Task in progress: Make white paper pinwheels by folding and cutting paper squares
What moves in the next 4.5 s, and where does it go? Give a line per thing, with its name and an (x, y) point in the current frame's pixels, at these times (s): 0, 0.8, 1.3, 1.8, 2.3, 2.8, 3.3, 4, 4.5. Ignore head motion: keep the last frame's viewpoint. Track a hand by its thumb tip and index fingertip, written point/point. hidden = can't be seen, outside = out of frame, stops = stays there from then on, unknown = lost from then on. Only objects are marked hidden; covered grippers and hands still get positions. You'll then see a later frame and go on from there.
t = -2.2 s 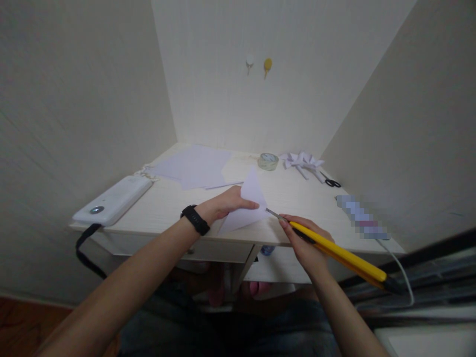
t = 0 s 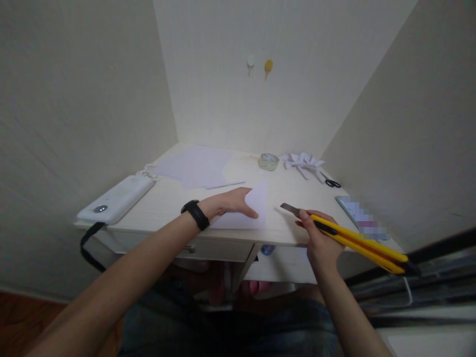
creased white paper square: (245, 215) (243, 211) (242, 216) (259, 217) (258, 218) (259, 218) (258, 226) (246, 222) (244, 224)
yellow utility knife: (344, 236) (346, 222) (331, 213) (332, 212) (332, 215) (331, 216) (333, 215) (334, 220) (333, 220)
left hand: (258, 219)/(267, 202) (252, 211)/(260, 206) (252, 218)/(267, 213) (265, 226)/(267, 216) (262, 226)/(270, 218) (264, 227)/(270, 219) (260, 226)/(263, 222) (264, 226)/(268, 221) (264, 225)/(268, 221)
right hand: (302, 213)/(307, 212) (314, 207)/(319, 206) (301, 212)/(303, 208) (300, 212)/(303, 209) (295, 218)/(297, 212) (293, 219)/(294, 213) (297, 218)/(298, 212) (294, 223)/(295, 217) (291, 221)/(293, 218)

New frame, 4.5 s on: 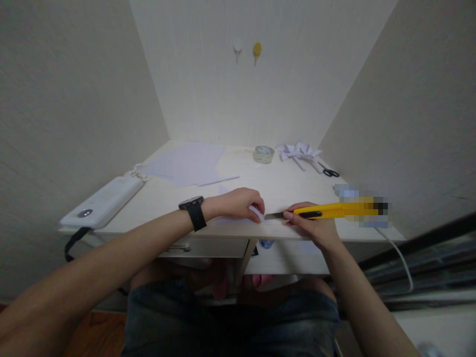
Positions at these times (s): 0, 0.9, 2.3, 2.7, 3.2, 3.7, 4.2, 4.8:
yellow utility knife: (328, 211) (330, 215) (330, 213) (329, 213) (330, 215) (331, 216) (331, 216) (336, 228)

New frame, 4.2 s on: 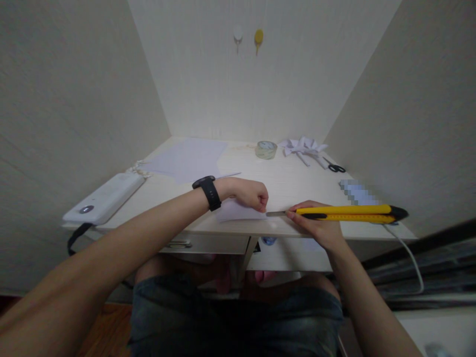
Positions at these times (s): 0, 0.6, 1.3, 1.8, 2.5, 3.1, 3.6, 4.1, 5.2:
creased white paper square: (239, 211) (238, 212) (237, 212) (237, 210) (237, 210) (239, 208) (241, 206) (250, 223) (255, 197)
yellow utility knife: (335, 213) (341, 225) (342, 225) (351, 173) (294, 160) (324, 193) (316, 199) (309, 200) (307, 190)
left hand: (263, 212)/(261, 214) (263, 210)/(262, 212) (262, 211)/(262, 214) (261, 204)/(267, 200) (260, 181)/(259, 185) unknown
right hand: (288, 213)/(289, 213) (287, 214)/(288, 214) (288, 220)/(288, 216) (320, 175)/(319, 181) (297, 156)/(287, 153) (309, 177)/(308, 176) (301, 184)/(297, 183) (295, 187)/(291, 185) (277, 194)/(290, 173)

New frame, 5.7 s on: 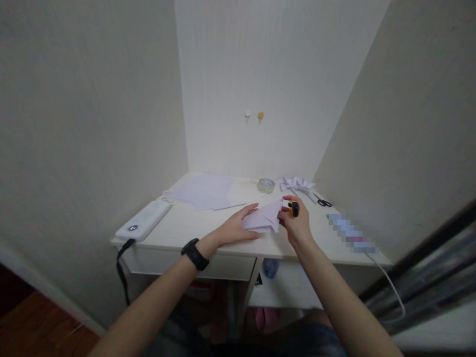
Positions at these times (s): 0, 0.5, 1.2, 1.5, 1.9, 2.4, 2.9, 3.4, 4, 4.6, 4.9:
creased white paper square: (263, 217) (268, 217) (261, 216) (259, 213) (264, 209) (262, 209) (259, 205) stops
yellow utility knife: (293, 206) (288, 208) (291, 210) (288, 216) (293, 218) (306, 220) (283, 222) (280, 223) (280, 224) (277, 223) (277, 231)
left hand: (260, 238)/(258, 204) (265, 232)/(265, 211) (253, 211)/(255, 216) (254, 211)/(254, 208) (259, 207)/(260, 202) (258, 208)/(256, 200) (255, 205)/(253, 198) (255, 205)/(253, 199) (255, 206)/(253, 200) (255, 206)/(254, 201) (255, 205)/(255, 206)
right hand: (277, 212)/(283, 199) (279, 214)/(279, 197) (275, 212)/(282, 198) (274, 218)/(281, 202) (283, 221)/(286, 205) (300, 227)/(297, 223) (283, 227)/(280, 218) (280, 228)/(279, 218) (279, 228)/(280, 218) (277, 227)/(278, 216) (268, 228)/(269, 228)

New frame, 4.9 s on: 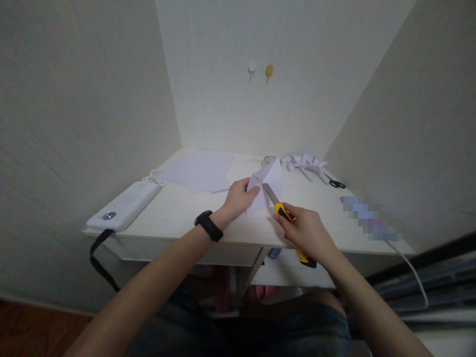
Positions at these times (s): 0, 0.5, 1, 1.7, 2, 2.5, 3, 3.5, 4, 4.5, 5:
creased white paper square: (266, 184) (265, 181) (266, 180) (260, 185) (260, 185) (259, 199) (256, 194) stops
yellow utility knife: (286, 218) (284, 213) (289, 221) (312, 200) (309, 192) (309, 196) (308, 195) (307, 195) (307, 195) (314, 200) (314, 200)
small pale fastener piece: hidden hidden hidden hidden hidden hidden hidden hidden hidden (244, 180) (254, 179)
left hand: (260, 187)/(260, 188) (258, 185)/(262, 185) (259, 185)/(264, 182) (255, 187)/(253, 181) (255, 188)/(253, 181) (249, 196)/(248, 189) (193, 179)/(195, 179) (156, 183)/(159, 183) (156, 178)/(161, 180) (240, 185)/(241, 183) (256, 176)/(252, 188)
right hand: (276, 214)/(276, 213) (274, 211)/(273, 203) (275, 205)/(272, 208) (305, 192)/(310, 188) (306, 191)/(308, 192) (307, 194)/(311, 196) (305, 195)/(310, 197) (304, 195)/(310, 196) (304, 195)/(310, 196) (254, 185)/(252, 173) (257, 177)/(256, 177)

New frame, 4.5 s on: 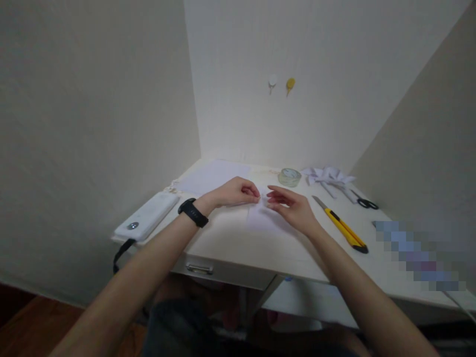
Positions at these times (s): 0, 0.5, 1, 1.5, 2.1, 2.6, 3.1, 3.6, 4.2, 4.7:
small pale fastener piece: (261, 196) (272, 195) stops
left hand: (257, 202)/(258, 199) (274, 193)/(269, 204) (275, 192)/(270, 203) (272, 196)/(269, 199) (275, 193)/(271, 202) (274, 193)/(269, 203) stops
right hand: (272, 203)/(269, 190) (275, 194)/(274, 194) (274, 196)/(273, 196) (273, 197)/(274, 194) (273, 198)/(274, 194) (273, 198)/(274, 196) (273, 198)/(274, 197) (274, 199)/(274, 197) (272, 202)/(271, 200) (277, 198)/(273, 199)

